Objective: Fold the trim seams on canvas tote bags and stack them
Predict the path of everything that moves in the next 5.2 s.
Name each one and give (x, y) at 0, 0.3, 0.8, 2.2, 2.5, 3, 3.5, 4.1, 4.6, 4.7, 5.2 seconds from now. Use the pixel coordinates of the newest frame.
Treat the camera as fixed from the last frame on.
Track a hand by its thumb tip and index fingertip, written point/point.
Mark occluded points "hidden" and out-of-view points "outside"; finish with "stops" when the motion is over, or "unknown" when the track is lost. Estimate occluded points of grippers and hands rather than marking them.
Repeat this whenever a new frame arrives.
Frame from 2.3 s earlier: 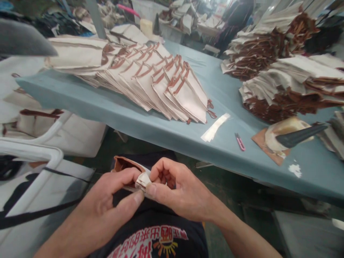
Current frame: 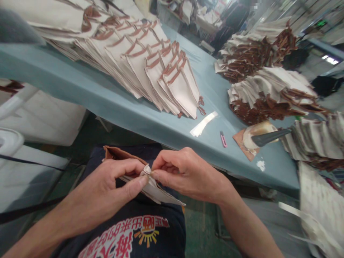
cream canvas tote bag with brown trim: (149, 185) (149, 183) (143, 178) (140, 177) (138, 184) (141, 179) (146, 178) (149, 180) stops
left hand: (147, 176)/(149, 187) (145, 175)/(147, 185) (138, 173)/(138, 182) (139, 170)/(140, 180) (137, 175)/(136, 187) (137, 166)/(136, 166) (143, 170)/(143, 180) (150, 173)/(143, 184) (150, 176)/(145, 188) (148, 173)/(142, 185) (147, 173)/(137, 186)
right hand: (151, 175)/(158, 181) (152, 181)/(153, 179) (152, 187)/(153, 182) (144, 171)/(148, 176) (143, 179)/(148, 188) (152, 170)/(151, 176) (149, 169)/(151, 177) (152, 172)/(155, 176) (155, 172)/(155, 175) (152, 172)/(154, 175) (150, 173)/(152, 175)

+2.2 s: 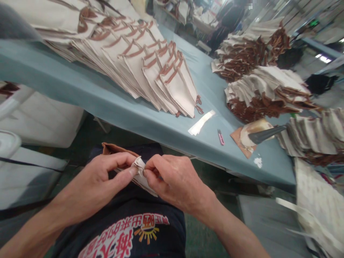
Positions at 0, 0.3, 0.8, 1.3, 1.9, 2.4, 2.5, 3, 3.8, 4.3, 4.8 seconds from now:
cream canvas tote bag with brown trim: (139, 175) (138, 181) (140, 177) (145, 175) (148, 178) (151, 177) (149, 178) (148, 177) (148, 172) (146, 175) (144, 178)
left hand: (138, 168)/(139, 177) (136, 173)/(136, 185) (136, 164)/(135, 164) (142, 168)/(143, 178) (149, 171)/(142, 181) (149, 173)/(144, 186) (147, 171)/(142, 183) (146, 170)/(136, 184) (143, 169)/(144, 169) (146, 172)/(147, 177) (146, 173)/(152, 184)
right hand: (143, 169)/(147, 174) (143, 176)/(147, 185) (151, 168)/(150, 174) (148, 167)/(150, 175) (151, 170)/(154, 174) (154, 170)/(154, 173) (151, 170)/(153, 173) (149, 171)/(151, 173) (156, 173)/(153, 177) (155, 173)/(151, 179) (152, 174)/(154, 179)

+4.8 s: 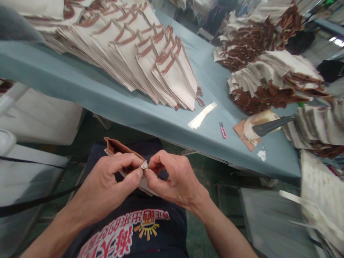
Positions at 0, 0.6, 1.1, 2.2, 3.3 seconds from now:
cream canvas tote bag with brown trim: (140, 174) (129, 174) (120, 188) (134, 181) (117, 184)
left hand: (141, 169)/(147, 180) (132, 172)/(125, 192) (118, 175)/(105, 199) (140, 163)/(138, 179) (118, 155)/(116, 178)
right hand: (148, 170)/(150, 175) (134, 178)/(141, 178) (117, 192)/(126, 190) (140, 162)/(143, 172) (84, 205)/(78, 160)

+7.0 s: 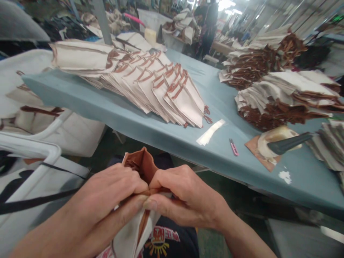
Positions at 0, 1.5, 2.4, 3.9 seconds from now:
cream canvas tote bag with brown trim: (139, 219) (137, 208) (133, 215) (141, 214)
left hand: (139, 195)/(137, 205) (134, 176)/(132, 191) (128, 175)/(132, 188) (126, 177)/(131, 195)
right hand: (138, 209)/(160, 205) (166, 160)/(162, 166) (141, 176)/(143, 187) (142, 180)/(142, 187)

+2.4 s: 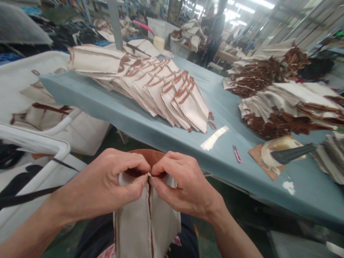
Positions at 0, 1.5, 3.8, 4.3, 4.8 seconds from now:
left hand: (141, 174)/(143, 187) (139, 175)/(142, 193) (131, 184)/(130, 187) (138, 189)/(134, 201) (146, 191)/(137, 204)
right hand: (154, 175)/(155, 186) (154, 179)/(154, 186) (149, 188)/(154, 187) (150, 190)/(157, 199) (154, 200)/(154, 194)

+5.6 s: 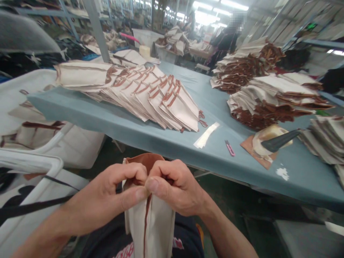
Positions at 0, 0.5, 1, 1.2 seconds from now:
cream canvas tote bag with brown trim: (149, 215) (148, 206) (150, 203) (150, 200)
left hand: (154, 186)/(131, 202) (152, 182)/(133, 185) (152, 174)/(129, 182) (140, 156)/(129, 179)
right hand: (128, 193)/(156, 192) (149, 179)/(162, 186) (141, 182)/(165, 180) (164, 171)/(171, 183)

